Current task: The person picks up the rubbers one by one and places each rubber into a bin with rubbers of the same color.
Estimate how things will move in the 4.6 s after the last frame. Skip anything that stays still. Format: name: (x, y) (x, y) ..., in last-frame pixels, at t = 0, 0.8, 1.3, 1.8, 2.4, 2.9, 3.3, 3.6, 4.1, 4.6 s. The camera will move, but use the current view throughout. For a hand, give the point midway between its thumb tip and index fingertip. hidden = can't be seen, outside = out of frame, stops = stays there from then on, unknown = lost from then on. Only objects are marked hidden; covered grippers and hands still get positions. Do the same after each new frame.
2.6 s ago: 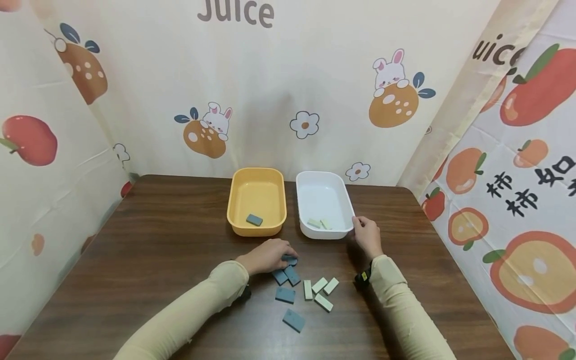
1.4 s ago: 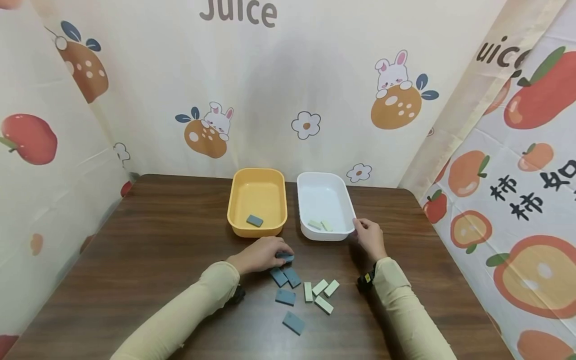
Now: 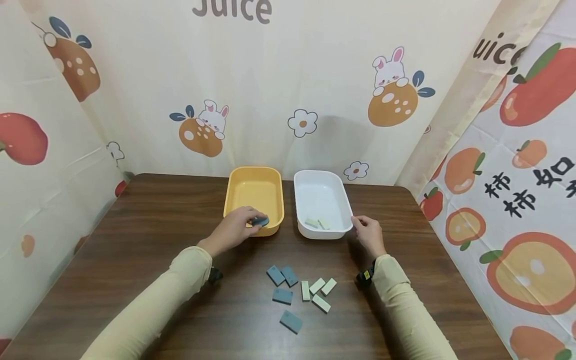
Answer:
left hand: (264, 225) (268, 219) (270, 221) (271, 220) (267, 212) (260, 210) (257, 210) (254, 210) (243, 207) (229, 207)

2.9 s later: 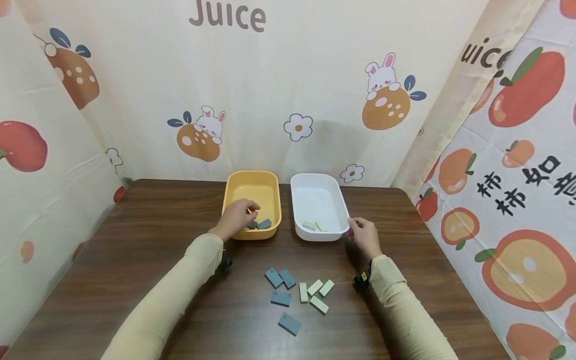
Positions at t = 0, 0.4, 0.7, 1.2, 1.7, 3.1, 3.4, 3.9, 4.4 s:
left hand: (258, 213) (254, 213) (251, 213) (240, 210) (227, 211) stops
right hand: (350, 222) (350, 222) (349, 222) (349, 221) (350, 221) (346, 222) (334, 233) (321, 256) (315, 277)

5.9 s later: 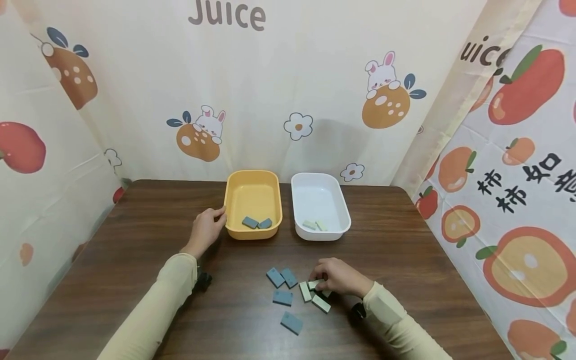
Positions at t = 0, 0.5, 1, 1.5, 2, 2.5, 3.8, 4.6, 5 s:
pale green rubber: (314, 285) (316, 277) (318, 265) (317, 250) (318, 241) (321, 227) (326, 221) (326, 224) (323, 225)
right hand: (314, 289) (314, 282) (317, 268) (317, 255) (319, 244) (323, 231) (327, 221) (332, 225) (328, 227)

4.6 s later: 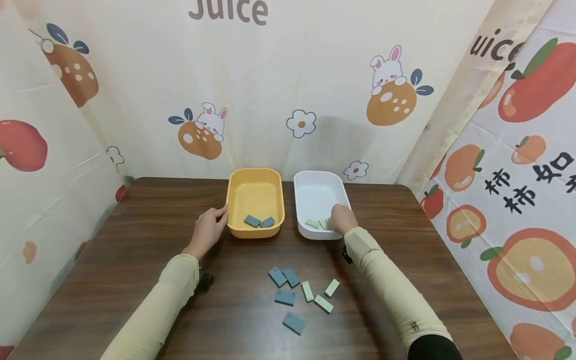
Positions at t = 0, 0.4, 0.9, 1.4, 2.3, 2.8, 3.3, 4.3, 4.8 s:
left hand: (226, 211) (226, 211) (226, 210) (226, 210) (226, 210) (226, 210) (226, 210) (232, 212) (263, 232)
right hand: (335, 224) (331, 226) (323, 224) (325, 220) (333, 204) (351, 207) stops

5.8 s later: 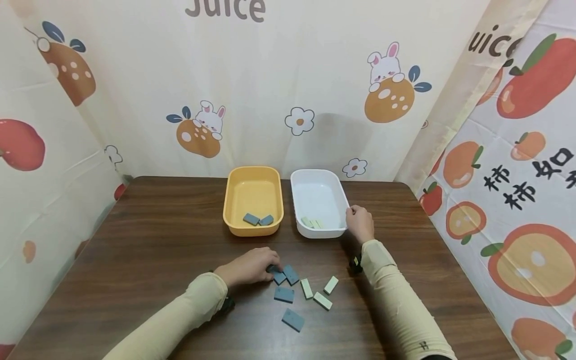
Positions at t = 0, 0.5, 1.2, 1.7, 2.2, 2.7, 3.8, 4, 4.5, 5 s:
blue-gray rubber: (277, 274) (273, 271) (270, 259) (266, 242) (255, 223) (246, 212) hidden hidden hidden hidden
left hand: (277, 278) (273, 274) (270, 262) (266, 247) (256, 226) (247, 215) (243, 212) stops

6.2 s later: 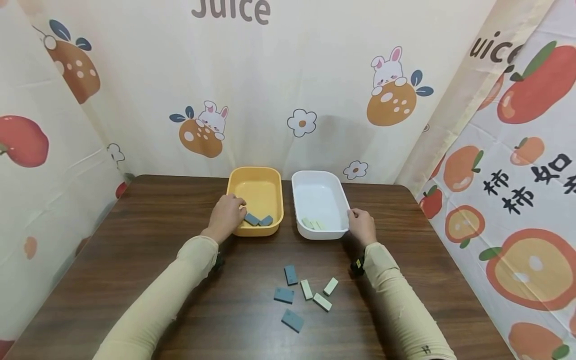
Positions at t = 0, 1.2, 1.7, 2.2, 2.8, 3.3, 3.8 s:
left hand: (243, 207) (226, 204) stops
right hand: (351, 212) (351, 212) (352, 212) (357, 218) (344, 230) (332, 247) (324, 272)

